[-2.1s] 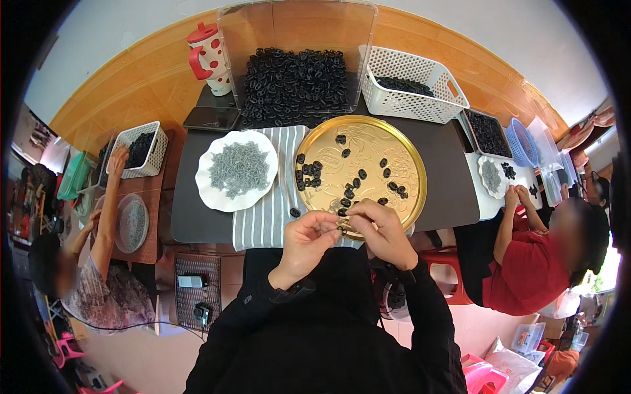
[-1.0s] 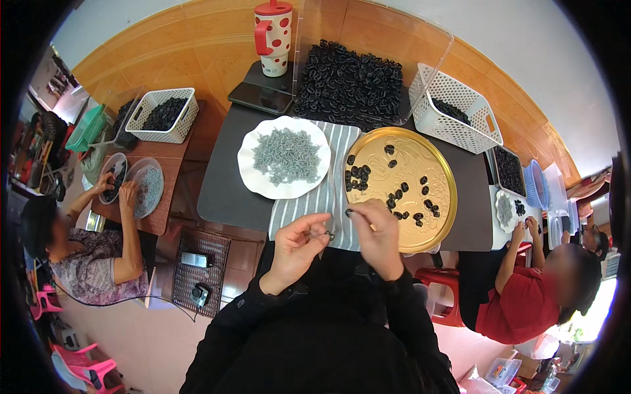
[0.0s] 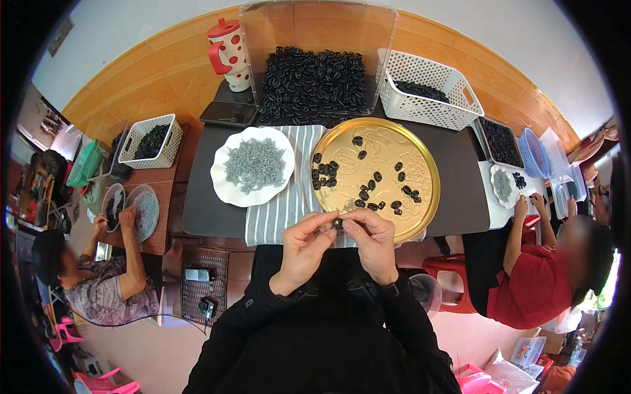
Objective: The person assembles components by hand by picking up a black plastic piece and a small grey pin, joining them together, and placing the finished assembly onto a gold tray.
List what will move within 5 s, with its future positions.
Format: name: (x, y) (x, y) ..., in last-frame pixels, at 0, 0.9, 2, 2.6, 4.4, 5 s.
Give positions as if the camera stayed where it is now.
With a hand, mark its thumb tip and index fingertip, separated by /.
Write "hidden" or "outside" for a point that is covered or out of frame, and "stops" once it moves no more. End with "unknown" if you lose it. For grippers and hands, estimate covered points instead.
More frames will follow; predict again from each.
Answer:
black oval plastic shell: (338, 223) (339, 226) (343, 235) hidden hidden hidden
small black plastic insert: hidden hidden hidden hidden (365, 190) (332, 233)
left hand: (334, 235)/(338, 214) (334, 236)/(338, 217) (338, 242)/(341, 225) (331, 240)/(331, 212) (331, 247)/(336, 233) (327, 233)/(333, 227)
right hand: (346, 222)/(343, 218) (342, 237)/(342, 217) (344, 239)/(348, 224) (379, 207)/(374, 203) (368, 194)/(369, 190) (368, 219)/(367, 218)

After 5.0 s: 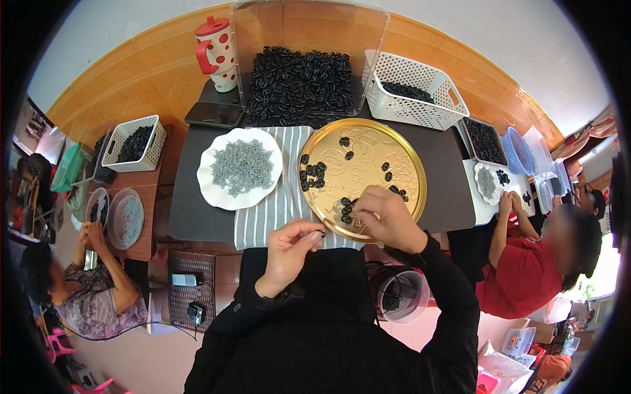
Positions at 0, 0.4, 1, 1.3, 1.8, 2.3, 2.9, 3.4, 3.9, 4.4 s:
small black plastic insert: (322, 234) (322, 236) (332, 237) (338, 233) (342, 234) (340, 236) (335, 233) (333, 234) (335, 236) (338, 236)
small grey pin: hidden hidden hidden (355, 217) (343, 230) (338, 233) (332, 230) (329, 231) (332, 233) (335, 233)
black oval plastic shell: hidden hidden (365, 205) (365, 205) (365, 205) (365, 205) (365, 205) (364, 222) (365, 226) (375, 218)
left hand: (318, 235)/(324, 228) (317, 238)/(323, 230) (326, 238)/(332, 231) (331, 234)/(336, 226) (338, 235)/(342, 225) (336, 238)/(339, 224) (330, 235)/(333, 220) (328, 237)/(333, 225) (329, 238)/(333, 227) (333, 238)/(337, 226)
right hand: (359, 219)/(358, 218) (357, 227)/(356, 224) (363, 226)/(362, 220) (361, 217)/(356, 215) (350, 225)/(347, 225) (346, 230)/(347, 227) (385, 203)/(384, 198) (369, 223)/(368, 220) (360, 229)/(363, 225) (374, 217)/(367, 208)

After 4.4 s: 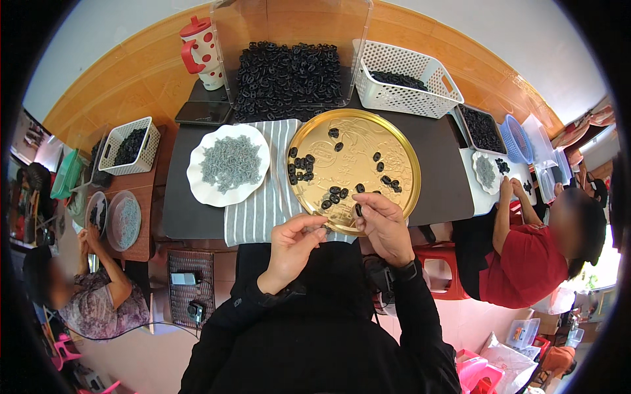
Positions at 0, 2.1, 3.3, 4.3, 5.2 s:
black oval plastic shell: (359, 210) (329, 226) (413, 49) hidden hidden
black oval plastic shell: (338, 147) (338, 147) (338, 147) hidden (298, 220)
left hand: (322, 232)/(326, 219) (325, 235)/(329, 219) (308, 235)/(308, 212) (311, 232)/(317, 221) (294, 219)/(296, 208)
right hand: (364, 208)/(356, 199) (332, 236)/(333, 218) (426, 80)/(421, 78) (343, 212)/(344, 206) (340, 220)/(338, 214)

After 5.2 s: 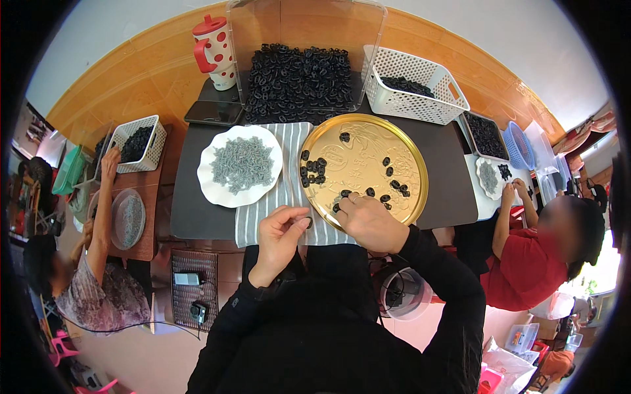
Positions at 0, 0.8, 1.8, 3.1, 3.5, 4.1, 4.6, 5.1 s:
black oval plastic shell: (309, 222) hidden (298, 209) stops
small black plastic insert: hidden hidden hidden (343, 230) (342, 232) (342, 236) (341, 237) (284, 233)
small grey pin: hidden (365, 211) (394, 225) (347, 226) (346, 228) (346, 232) (340, 233) (279, 231)
left hand: (305, 221)/(308, 210) (326, 223)/(330, 211) (367, 210)/(365, 205) (336, 233)/(344, 207) (336, 238)/(345, 216) (337, 239)/(342, 218) (338, 241)/(341, 222) (278, 235)/(278, 217)
right hand: (350, 223)/(348, 217) (366, 216)/(364, 211) (398, 225)/(398, 223) (353, 228)/(353, 221) (350, 235)/(344, 232) (353, 230)/(348, 216) (346, 235)/(345, 229) (322, 221)/(317, 211)

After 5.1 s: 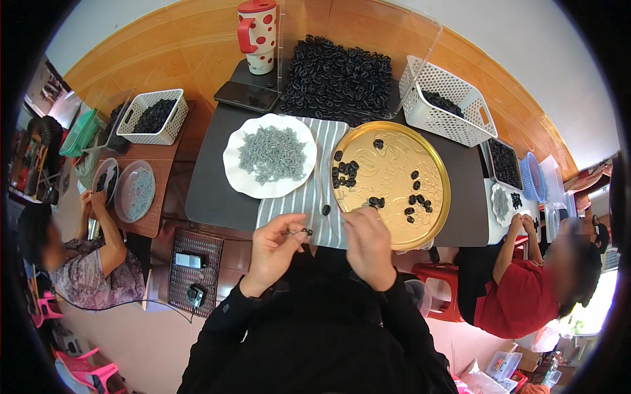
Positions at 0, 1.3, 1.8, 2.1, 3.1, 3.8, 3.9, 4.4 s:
black oval plastic shell: (326, 210) (356, 230) (353, 232) stops
small black plastic insert: (309, 232) (351, 243) stops
small grey pin: (304, 230) (349, 239) (349, 238) hidden hidden hidden hidden hidden
left hand: (303, 233)/(305, 215) (345, 246)/(355, 221) (347, 244)/(355, 223) stops
right hand: (350, 226)/(347, 216) (362, 228)/(357, 222) (361, 231)/(356, 227) (360, 230)/(357, 227) (360, 230)/(357, 228) (358, 234)/(355, 230) (358, 234)/(356, 230) (352, 246)/(356, 230)

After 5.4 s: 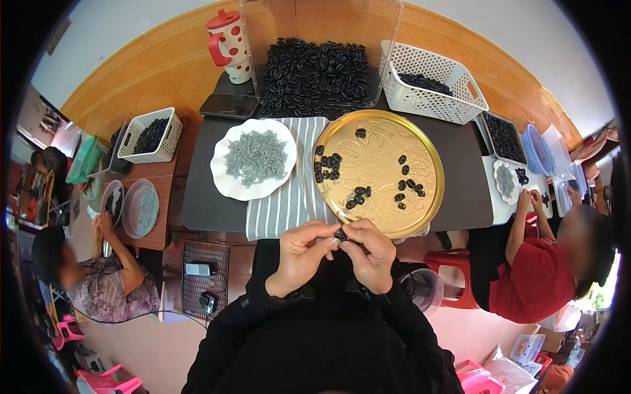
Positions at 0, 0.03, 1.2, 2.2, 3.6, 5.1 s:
left hand: (335, 240)/(342, 226) (336, 240)/(342, 226) (335, 239)/(341, 224) (354, 237)/(359, 229) (313, 210)/(318, 200) (344, 191)/(351, 184)
right hand: (344, 240)/(345, 227) (344, 240)/(345, 227) (448, 93)/(447, 81) (377, 202)/(373, 197) (359, 184)/(357, 176) (362, 210)/(361, 206)

